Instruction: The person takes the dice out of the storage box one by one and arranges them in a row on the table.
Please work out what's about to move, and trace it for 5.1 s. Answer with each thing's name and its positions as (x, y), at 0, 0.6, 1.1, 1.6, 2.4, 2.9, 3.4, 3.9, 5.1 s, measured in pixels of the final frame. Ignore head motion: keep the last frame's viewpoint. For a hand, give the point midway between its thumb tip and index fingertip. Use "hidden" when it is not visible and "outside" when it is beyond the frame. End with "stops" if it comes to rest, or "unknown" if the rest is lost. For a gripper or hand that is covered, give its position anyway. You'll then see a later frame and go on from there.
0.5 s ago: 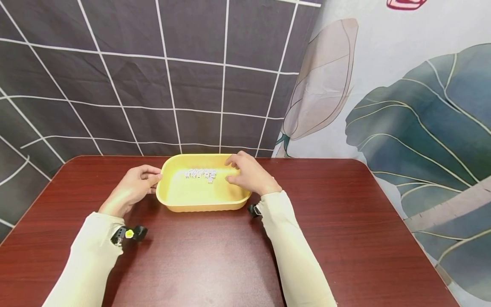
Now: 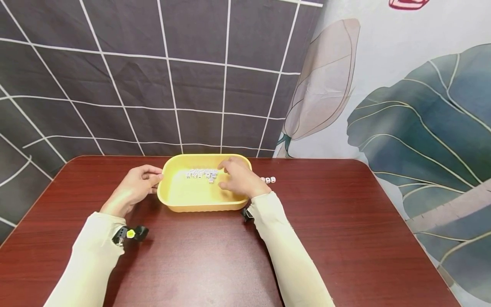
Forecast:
small white die: (216, 173) (215, 173) (212, 179) (215, 187) (217, 181) (222, 179) (230, 174) (242, 171) (269, 170)
right hand: (222, 177) (219, 181) (219, 185) (219, 189) (222, 186) (227, 182) (235, 178) (246, 174) (274, 173)

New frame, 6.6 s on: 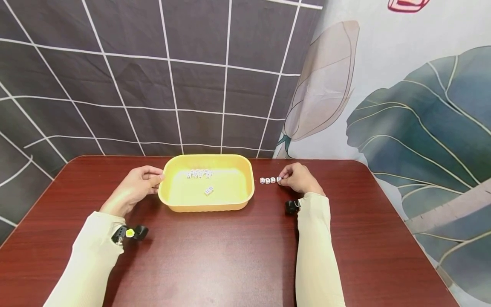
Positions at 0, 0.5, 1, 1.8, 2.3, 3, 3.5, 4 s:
right hand: (283, 182) (283, 182) (281, 175) (264, 169) (253, 170) (238, 174) (229, 177) (223, 183)

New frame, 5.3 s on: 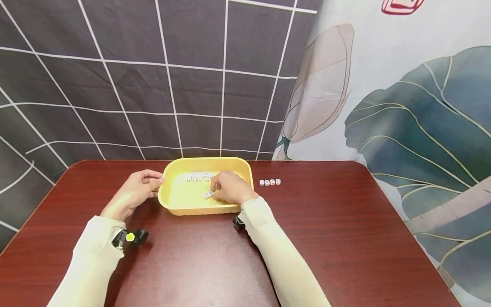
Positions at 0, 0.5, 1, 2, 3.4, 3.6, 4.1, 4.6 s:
small white die: (211, 194) (212, 192) (216, 185) (234, 175) (265, 168) (269, 169) (278, 171) (284, 176)
right hand: (216, 196) (216, 195) (220, 190) (238, 179) (270, 172) (274, 173) (283, 175) (289, 179)

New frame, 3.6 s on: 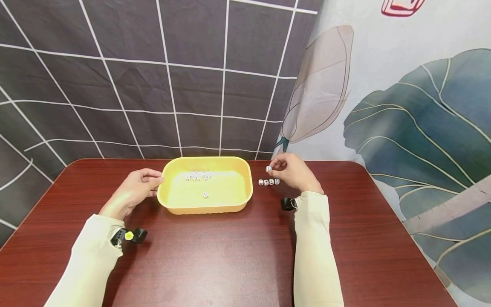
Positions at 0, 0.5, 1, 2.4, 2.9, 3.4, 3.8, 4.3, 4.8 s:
small white die: (269, 169) (277, 171) (283, 176) (277, 182) stops
right hand: (273, 172) (282, 175) (288, 179) (281, 184) (281, 177) (274, 171) (262, 171) (250, 170) (235, 176)

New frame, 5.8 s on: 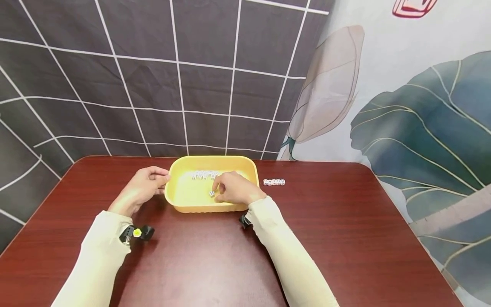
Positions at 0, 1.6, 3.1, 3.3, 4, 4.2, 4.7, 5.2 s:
small white die: (212, 194) (214, 193) (235, 178) (241, 175) (262, 169) (268, 168) (280, 169) (288, 173)
right hand: (216, 197) (217, 197) (240, 183) (245, 178) (265, 173) (271, 172) (284, 173) (292, 176)

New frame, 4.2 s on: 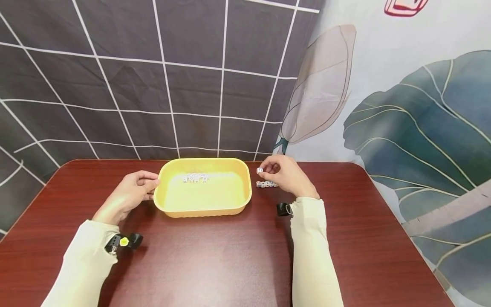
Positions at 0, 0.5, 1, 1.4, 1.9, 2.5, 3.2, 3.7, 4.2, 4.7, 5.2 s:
small white die: (260, 171) (273, 171) (281, 175) (283, 180) (280, 183) hidden hidden hidden (280, 183) stops
right hand: (263, 174) (277, 175) (285, 177) (287, 182) (286, 185) (280, 180) (262, 174) (248, 172) (231, 176) (217, 181) (210, 184)

